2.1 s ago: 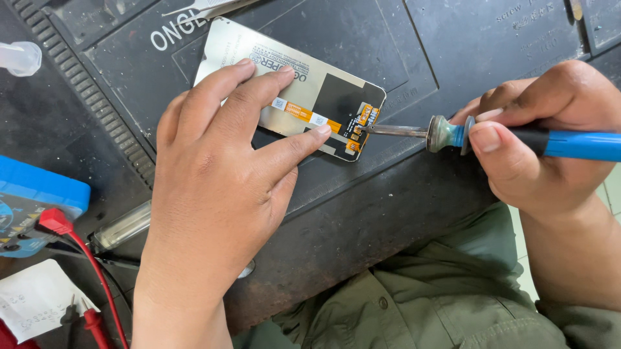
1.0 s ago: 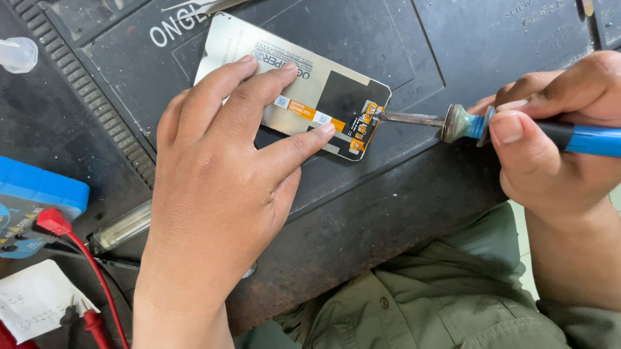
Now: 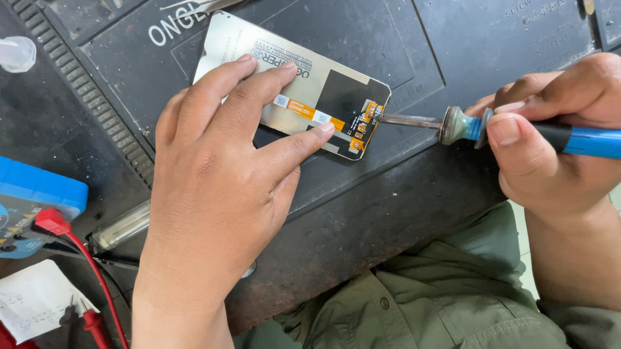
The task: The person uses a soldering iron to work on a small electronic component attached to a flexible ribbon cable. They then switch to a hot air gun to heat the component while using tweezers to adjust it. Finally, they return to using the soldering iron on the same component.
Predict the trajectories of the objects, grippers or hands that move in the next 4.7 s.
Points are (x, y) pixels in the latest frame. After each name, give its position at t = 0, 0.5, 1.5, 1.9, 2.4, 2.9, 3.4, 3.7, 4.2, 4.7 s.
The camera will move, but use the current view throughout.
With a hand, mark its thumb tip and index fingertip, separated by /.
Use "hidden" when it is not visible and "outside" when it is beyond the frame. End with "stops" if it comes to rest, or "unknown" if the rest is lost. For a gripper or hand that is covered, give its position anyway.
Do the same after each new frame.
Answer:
blue-handled soldering iron: (514, 133) (518, 130) (520, 125) (517, 127) (518, 128) (514, 132) (513, 132) (513, 133) (512, 132) (506, 149)
right hand: (501, 120)/(533, 109) (511, 114)/(539, 107) (507, 107)/(547, 101) (500, 111)/(536, 105) (507, 108)/(541, 103) (504, 117)/(534, 110) (503, 117)/(535, 108) (500, 120)/(527, 109) (503, 117)/(530, 107) (487, 139)/(509, 132)

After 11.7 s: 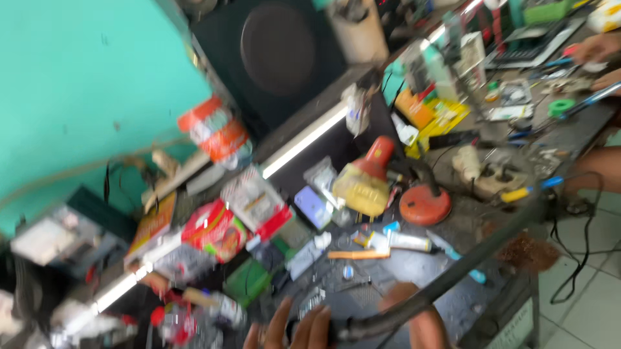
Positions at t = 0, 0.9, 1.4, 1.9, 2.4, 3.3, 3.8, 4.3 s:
black hot air gun with hose: (315, 333) (267, 338) (257, 335) (270, 328) (286, 335) (279, 339) (279, 339) outside
long straight metal tweezers: hidden hidden hidden (348, 279) (347, 306) (338, 311) (341, 311) (366, 301)
left hand: (330, 337)/(327, 310) (268, 333)/(276, 318) (250, 328)/(268, 314) (269, 319)/(277, 306) (283, 339)/(292, 324) (280, 342)/(293, 334) (280, 344)/(294, 340) (276, 341)/(294, 338)
right hand: (385, 327)/(392, 322) (354, 306)/(356, 298) (313, 320)/(316, 317) (347, 286)/(343, 276) (339, 303)/(344, 297) (331, 330)/(340, 327) (333, 331)/(347, 333) (357, 320)/(361, 306)

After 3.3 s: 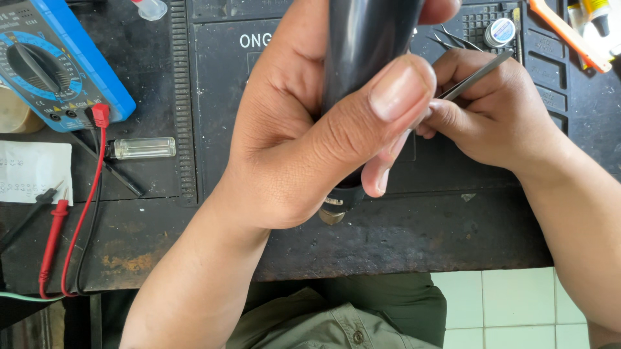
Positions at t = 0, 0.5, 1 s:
black hot air gun with hose: (367, 68) (369, 69) (368, 123)
long straight metal tweezers: (464, 85) (471, 90) (546, 120)
left hand: (386, 96)/(415, 86) (383, 104)/(407, 108) (421, 104)/(446, 125)
right hand: (419, 108)/(424, 108) (424, 113)/(426, 125) (478, 130)/(510, 114)

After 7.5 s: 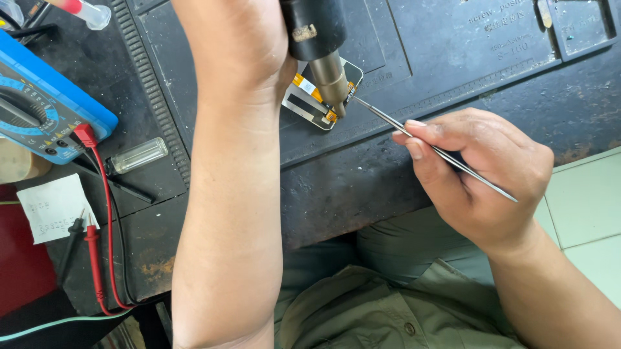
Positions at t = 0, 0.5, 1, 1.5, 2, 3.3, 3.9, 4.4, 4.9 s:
long straight metal tweezers: (434, 148) (456, 184) (459, 208) (513, 110) (454, 27) (455, 46) (455, 46) (455, 46) (483, 25)
right hand: (414, 134)/(416, 134) (436, 176)/(438, 172) (437, 201)/(443, 198) (494, 143)/(492, 120) (441, 87)/(451, 29) unknown

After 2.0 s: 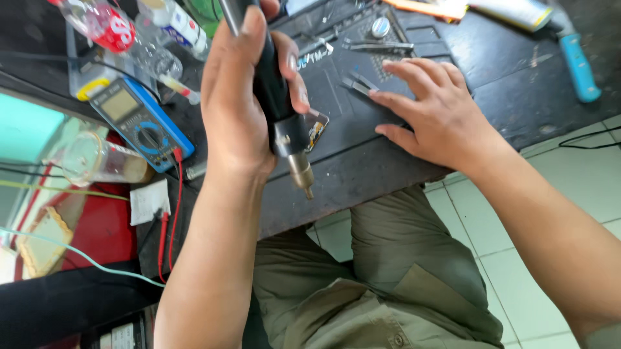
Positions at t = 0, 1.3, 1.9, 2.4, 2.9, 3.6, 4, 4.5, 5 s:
long straight metal tweezers: (380, 96) (384, 105) (384, 105) (384, 105) (402, 95) (401, 186) (399, 193) stops
phone display panel with orange ribbon cable: (314, 129) (314, 129) (314, 129) (314, 129) (300, 128) (296, 129) stops

